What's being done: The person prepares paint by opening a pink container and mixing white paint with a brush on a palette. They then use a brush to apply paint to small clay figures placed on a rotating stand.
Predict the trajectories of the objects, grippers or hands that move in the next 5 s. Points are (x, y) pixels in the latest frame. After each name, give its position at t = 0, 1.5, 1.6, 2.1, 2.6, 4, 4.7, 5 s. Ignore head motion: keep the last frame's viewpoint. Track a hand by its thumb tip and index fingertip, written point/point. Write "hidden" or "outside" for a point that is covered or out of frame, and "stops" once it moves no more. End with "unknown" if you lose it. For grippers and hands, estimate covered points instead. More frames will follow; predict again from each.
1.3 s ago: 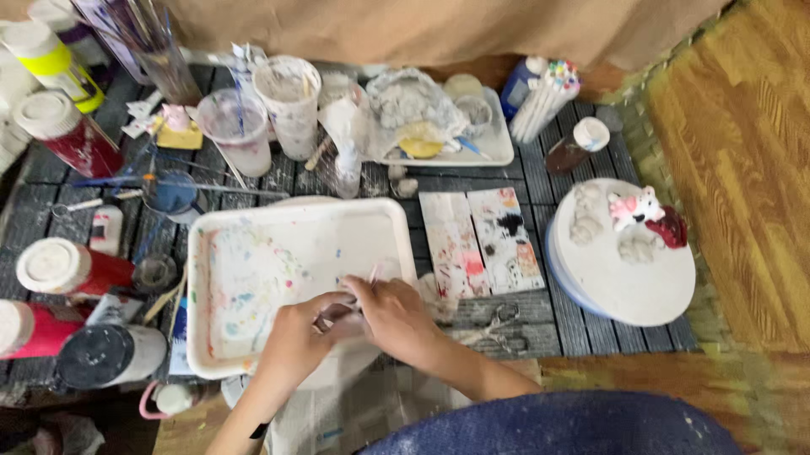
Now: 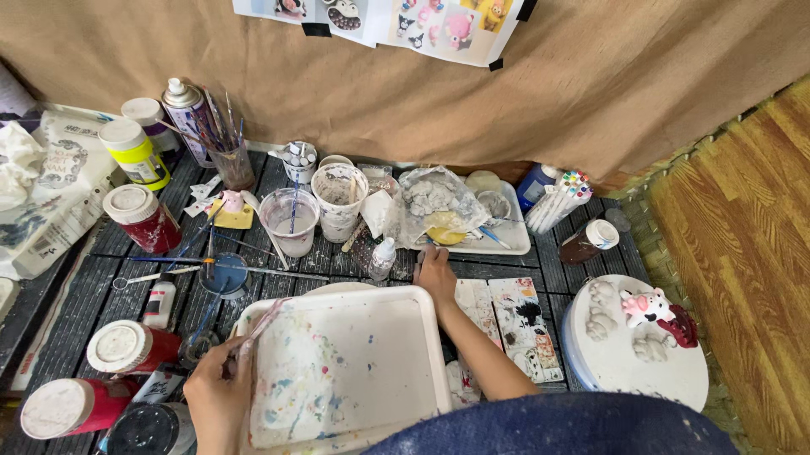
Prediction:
gray clay keyring figure: hidden hidden hidden hidden (310, 354) (343, 371) (317, 330) (354, 350)
gray clay keyring figure: hidden hidden hidden (367, 350) hidden (388, 341) (381, 338) (381, 350)
bunch of thin wires: (259, 326) (270, 321) (270, 322) (267, 321) (261, 326) (287, 332) stops
left hand: (246, 349)/(239, 337) (248, 345)/(242, 337) (247, 345)/(241, 337) (246, 343)/(240, 335) (242, 347)/(239, 337) (275, 366)/(264, 354) (335, 338)/(325, 318) (349, 375)/(353, 339)
right hand: (416, 266)/(424, 254) (343, 376)/(341, 344) (353, 387)/(346, 358) (364, 362)/(360, 350) (313, 366)/(308, 348) (379, 360)/(378, 327) (383, 356)/(382, 323) (386, 359)/(380, 342)

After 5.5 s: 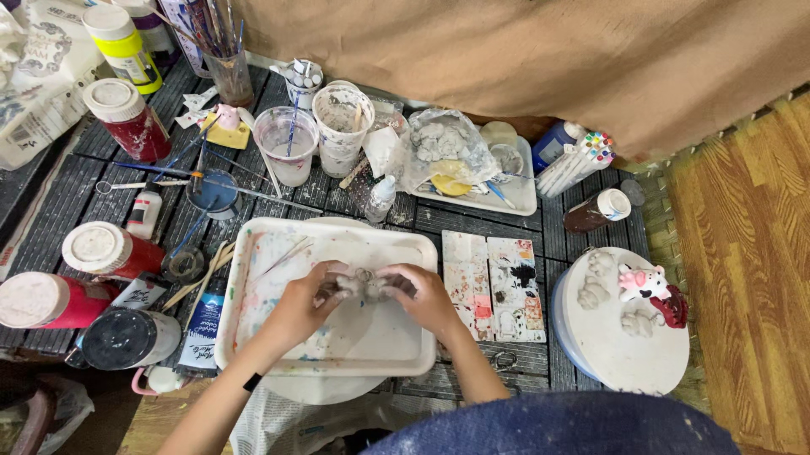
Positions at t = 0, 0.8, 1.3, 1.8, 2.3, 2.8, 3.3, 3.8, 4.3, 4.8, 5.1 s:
pink paint jar: (58, 302) (58, 302) (58, 302) (58, 302) (14, 322) outside (409, 435) (402, 413) (417, 422) (427, 433) (522, 420)
white paint jar lid: (30, 300) (30, 300) (30, 300) (30, 300) outside outside (428, 451) (445, 419) (462, 428) (474, 442) (580, 451)
gray clay keyring figure: (349, 284) (350, 296) (329, 292) (334, 292) (339, 292) stops
left hand: (344, 298)/(344, 267) (344, 315)/(347, 282) (323, 315)/(322, 282) (414, 339)/(400, 278) (114, 312)/(57, 282) (37, 335)/outside (409, 452)/(412, 428) (407, 436)/(418, 387) (413, 452)/(436, 389) outside/(442, 401) (388, 401)/(398, 389)
right hand: (383, 292)/(378, 274) (383, 302)/(375, 272) (389, 303)/(380, 279) (406, 274)/(347, 260) (362, 288)/(344, 285) (434, 328)/(423, 318) outside/(434, 396) (435, 438)/(446, 394) (443, 446)/(453, 403) (465, 454)/(468, 411) (560, 445)/(583, 419)

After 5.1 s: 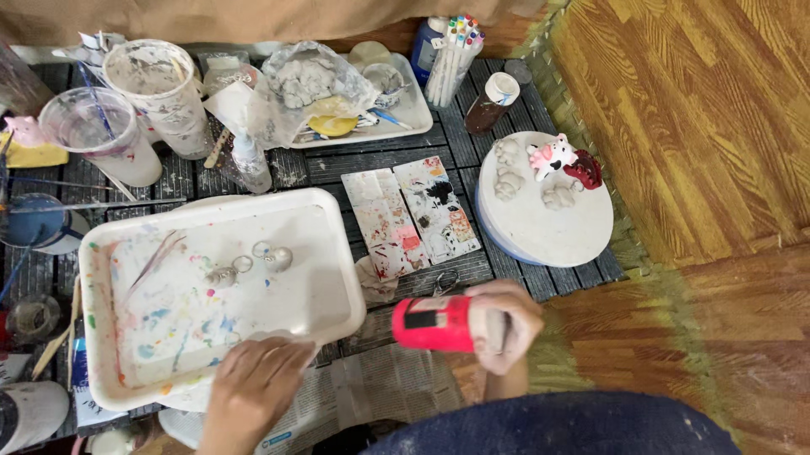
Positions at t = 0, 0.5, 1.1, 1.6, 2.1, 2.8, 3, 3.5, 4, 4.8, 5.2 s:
pink paint jar: (443, 324) (436, 298) (330, 342) (320, 350) (323, 365) (367, 325) (369, 383) (370, 246) (327, 141) (320, 152) (315, 146)
white paint jar lid: (495, 329) (488, 300) (373, 323) (370, 338) (376, 365) (407, 317) (412, 369) (400, 223) (331, 121) (317, 133) (310, 129)
left hand: (303, 362)/(307, 346) (338, 359)/(328, 326) (329, 352)/(315, 302) (325, 355)/(317, 300) (335, 370)/(329, 316) (371, 333)/(361, 291) (371, 404)/(392, 336) (380, 282)/(367, 219) (350, 161)/(317, 113) (333, 171)/(301, 131) (327, 171)/(283, 113)
right hand: (475, 330)/(489, 298) (465, 293)/(477, 268) (352, 319)/(352, 305) (349, 329)/(350, 318) (352, 366)/(355, 359) (384, 324)/(398, 285) (376, 327)/(387, 281) (391, 261)/(377, 201) (435, 237)/(427, 227) (424, 233)/(418, 221) (421, 229)/(412, 218)

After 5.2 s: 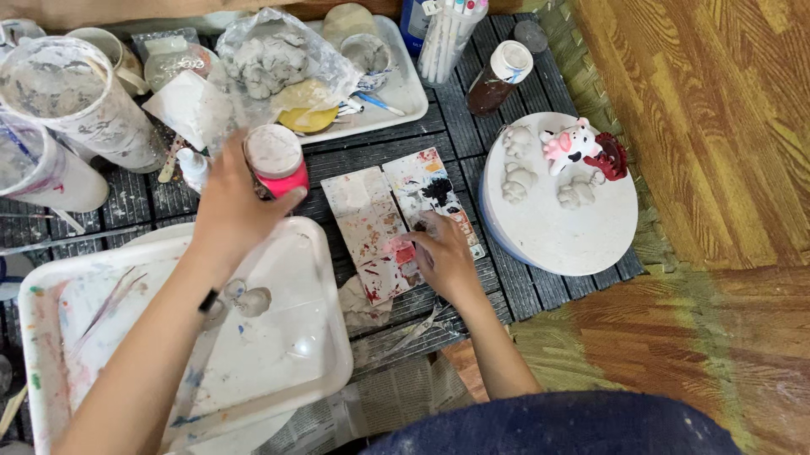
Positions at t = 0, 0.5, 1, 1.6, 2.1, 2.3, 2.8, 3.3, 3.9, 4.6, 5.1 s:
pink paint jar: (280, 173) (277, 178) (324, 176) (377, 366) (358, 342) (330, 365) (280, 402) (270, 406) (270, 408) (289, 377) (286, 375)
white paint jar lid: (272, 149) (280, 152) (354, 154) (434, 328) (405, 286) (493, 243) (481, 291) stops
left hand: (299, 197)/(237, 128) (295, 203)/(257, 157) (339, 210)/(316, 134) (390, 375)/(403, 342) (390, 356)/(390, 313) (350, 389)/(360, 325) (314, 396)/(269, 353) (317, 419)/(233, 370) outside/(212, 423) (292, 408)/(247, 360) (291, 404)/(244, 355)
right hand: (416, 252)/(405, 240) (273, 184)/(280, 131) (325, 186)/(347, 128) (445, 360)/(416, 308) (416, 333)/(399, 280) (484, 285)/(501, 244) (470, 308)/(500, 297) (468, 312)/(488, 300) (378, 222)/(377, 212) (388, 119)/(385, 108) (426, 117)/(420, 106)

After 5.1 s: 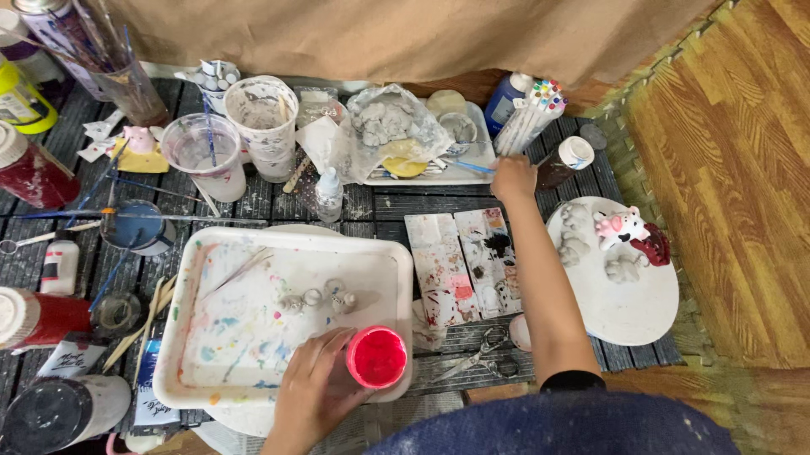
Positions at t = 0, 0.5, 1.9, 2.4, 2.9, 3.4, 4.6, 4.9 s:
pink paint jar: (373, 358) (374, 360) (379, 370) (375, 377) stops
blue-handled brush tool with white tips: hidden hidden (491, 216) (462, 390) (386, 441) (388, 423) (382, 427) (372, 426)
left hand: (369, 386)/(347, 331) (370, 389)/(350, 333) (381, 394)/(356, 340) (431, 417)/(448, 393) outside/(365, 443) outside/(373, 429) outside/(362, 430) (337, 452)/(353, 423)
right hand: (499, 178)/(496, 168) (440, 177)/(441, 172) (537, 208)/(533, 203) (503, 388)/(510, 380) (436, 413)/(447, 409) (425, 403)/(431, 402) (412, 414)/(409, 409) (415, 411)/(411, 410)

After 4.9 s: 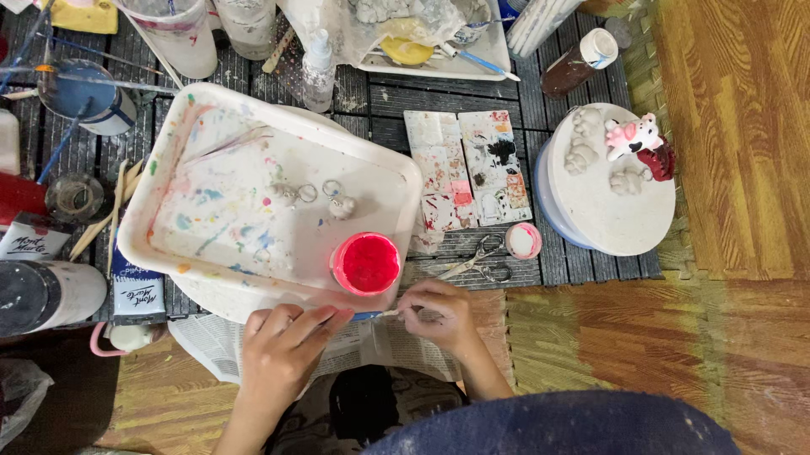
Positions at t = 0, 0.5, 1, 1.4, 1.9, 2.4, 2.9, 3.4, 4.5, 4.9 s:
pink paint jar: (364, 264) (364, 264) (369, 224) (378, 179) (373, 143) (373, 143) (373, 143) (373, 143) (373, 143) (381, 146)
blue-handled brush tool with white tips: (362, 316) (342, 298) (354, 296) (356, 291) (353, 290) (356, 295) (348, 302) (345, 313) (344, 304) (515, 243)
left hand: (327, 337)/(344, 309) (330, 307)/(327, 289) (338, 305)/(337, 288) (341, 301)/(333, 287) (330, 305)/(324, 299) (328, 314)/(330, 309) (320, 313)/(310, 322) (310, 319)/(309, 316) (347, 335)/(336, 309) (402, 192)/(356, 104)
right hand: (405, 307)/(401, 304) (428, 320)/(417, 305) (350, 254)/(373, 200) (363, 208)/(393, 150) (404, 274)/(400, 262) (393, 281)/(391, 271) (397, 293)/(396, 287) (388, 315)/(394, 313) (330, 313)/(330, 288) (486, 232)/(490, 233)

